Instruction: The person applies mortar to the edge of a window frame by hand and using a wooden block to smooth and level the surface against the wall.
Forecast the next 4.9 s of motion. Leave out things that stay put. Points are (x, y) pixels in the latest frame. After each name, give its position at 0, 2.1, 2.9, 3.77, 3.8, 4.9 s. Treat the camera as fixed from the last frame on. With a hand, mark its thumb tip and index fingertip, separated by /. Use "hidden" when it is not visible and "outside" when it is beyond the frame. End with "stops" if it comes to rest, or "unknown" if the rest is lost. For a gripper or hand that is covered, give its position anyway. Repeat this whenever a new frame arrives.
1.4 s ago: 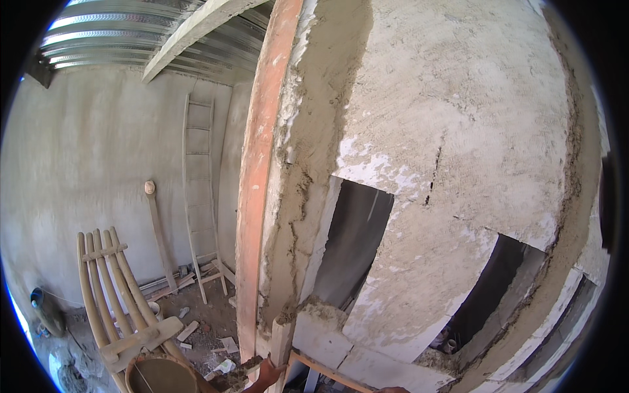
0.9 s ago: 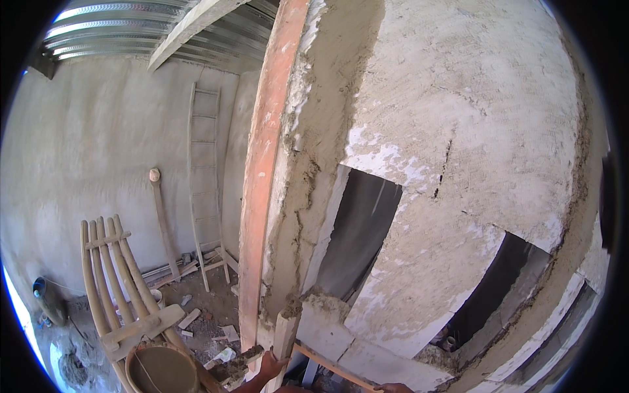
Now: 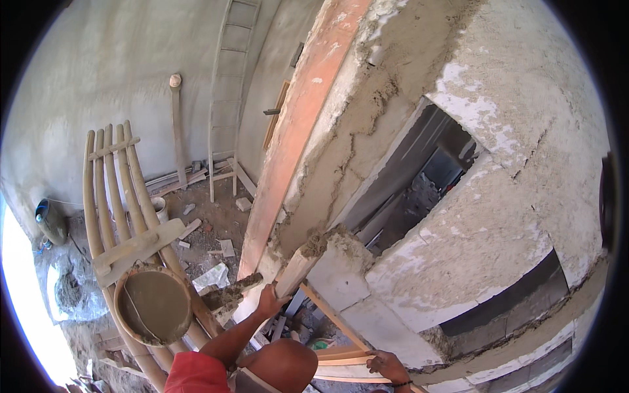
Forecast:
long wooden screed board: (292, 276) (251, 282) (255, 280) (255, 283) (260, 283) (309, 210)
left hand: (291, 299)/(278, 288) (262, 304)/(257, 300) (264, 305)/(260, 296) (264, 306)/(256, 291) (265, 305)/(256, 290) (301, 246)/(284, 237)
right hand: (367, 363)/(367, 356) (373, 371)/(373, 355) (370, 373)/(370, 357) (354, 366)/(353, 354) (353, 366)/(352, 353) (349, 358)/(353, 351)

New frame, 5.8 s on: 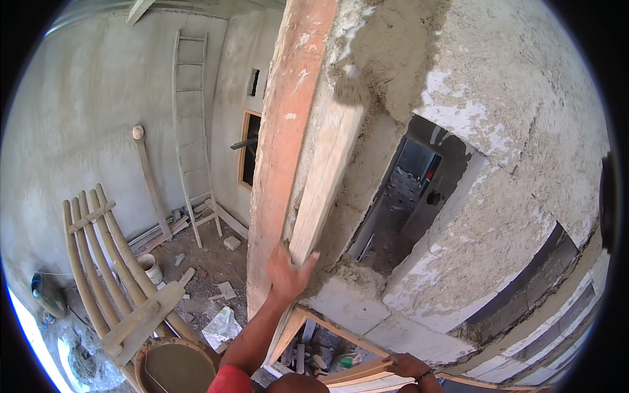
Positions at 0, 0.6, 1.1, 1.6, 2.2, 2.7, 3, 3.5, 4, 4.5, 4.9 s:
long wooden screed board: (316, 204) (318, 184) (324, 171) (332, 155) (341, 169) (346, 190) (341, 147) (336, 134) (339, 154) (351, 154) (329, 215)
left hand: (318, 255)/(295, 248) (324, 229)/(301, 229) (330, 220)/(306, 219) (340, 206)/(313, 205) (344, 221)/(318, 218) (347, 235)/(322, 232) (349, 192)/(319, 189) (346, 184)/(314, 185) (347, 196)/(318, 195) (357, 202)/(327, 203) (332, 255)/(308, 255)

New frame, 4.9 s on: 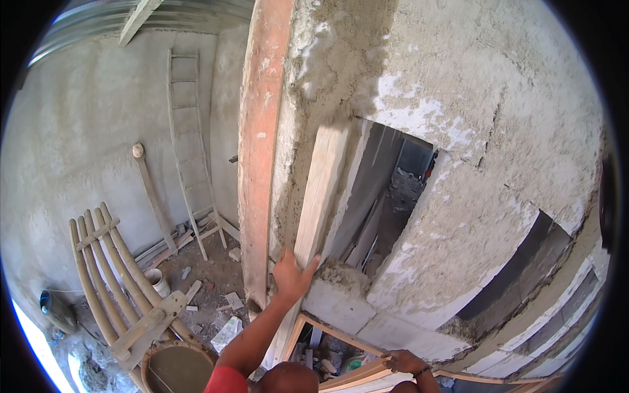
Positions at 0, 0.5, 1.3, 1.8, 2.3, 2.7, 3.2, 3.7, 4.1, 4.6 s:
long wooden screed board: (313, 221) (318, 154) (331, 221) (310, 274) (301, 316) (303, 318) (298, 318) (308, 322) (309, 326) (286, 328)
left hand: (318, 259)/(296, 260) (327, 198)/(300, 203) (324, 265)/(303, 259) (309, 306)/(293, 297) (303, 339)/(286, 326) (303, 340)/(287, 325) (298, 340)/(287, 327) (302, 342)/(294, 328) (301, 346)/(296, 331) (293, 348)/(289, 337)

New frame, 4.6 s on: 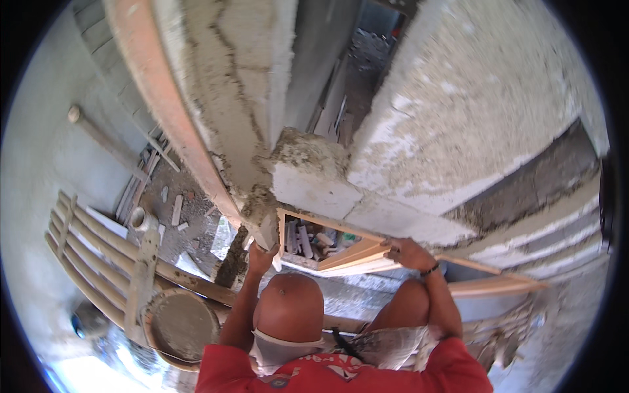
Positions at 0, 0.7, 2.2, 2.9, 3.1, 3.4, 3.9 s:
long wooden screed board: (263, 226) (243, 236) (244, 238) (240, 235) (245, 235) (255, 222) (259, 188)
left hand: (277, 247)/(270, 235) (262, 250)/(255, 234) (267, 251)/(260, 235) (262, 249)/(255, 234) (267, 249)/(259, 236) (274, 246)/(265, 233) (279, 216)/(254, 211)

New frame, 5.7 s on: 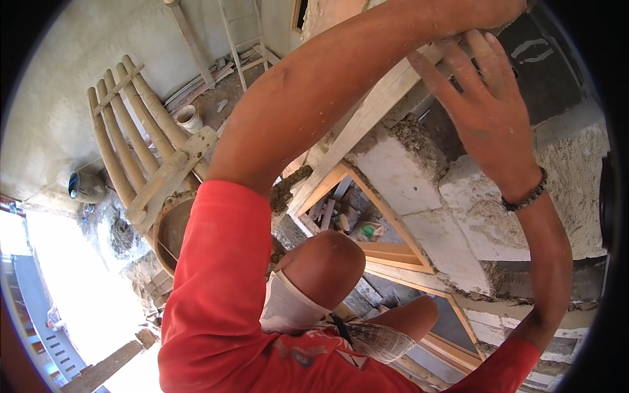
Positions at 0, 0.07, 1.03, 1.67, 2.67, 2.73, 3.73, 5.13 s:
long wooden screed board: (378, 103) (385, 96) (465, 9) outside (513, 18) (517, 16) outside outside
left hand: outside (516, 1)/outside (355, 153)/(332, 136) (367, 141)/(344, 128) (381, 154)/(361, 140) (386, 149)/(365, 133) (382, 103)/(354, 91) (402, 85)/(371, 76)
right hand: (459, 88)/(420, 52) (444, 89)/(408, 58) (407, 80)/(396, 63) (444, 51)/(429, 37) (468, 66)/(456, 54) (485, 59)/(472, 43) outside unknown

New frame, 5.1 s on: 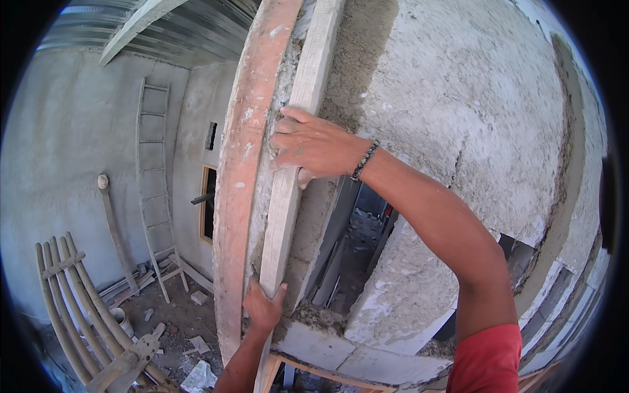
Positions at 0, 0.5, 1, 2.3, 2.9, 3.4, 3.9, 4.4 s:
long wooden screed board: (290, 167) (342, 159) (303, 158) (311, 184) (275, 261) (273, 241) (329, 142) (307, 144)
left hand: (284, 286)/(262, 287) (308, 291)/(285, 294) (292, 272)/(268, 273) (299, 287)/(275, 285) (291, 276)/(267, 277) (278, 298)/(257, 295) (290, 300)/(269, 298) (289, 282)/(266, 281)
right hand: (302, 182)/(279, 170) (347, 195)/(324, 171) (321, 177)/(298, 145) (324, 194)/(299, 164) unknown

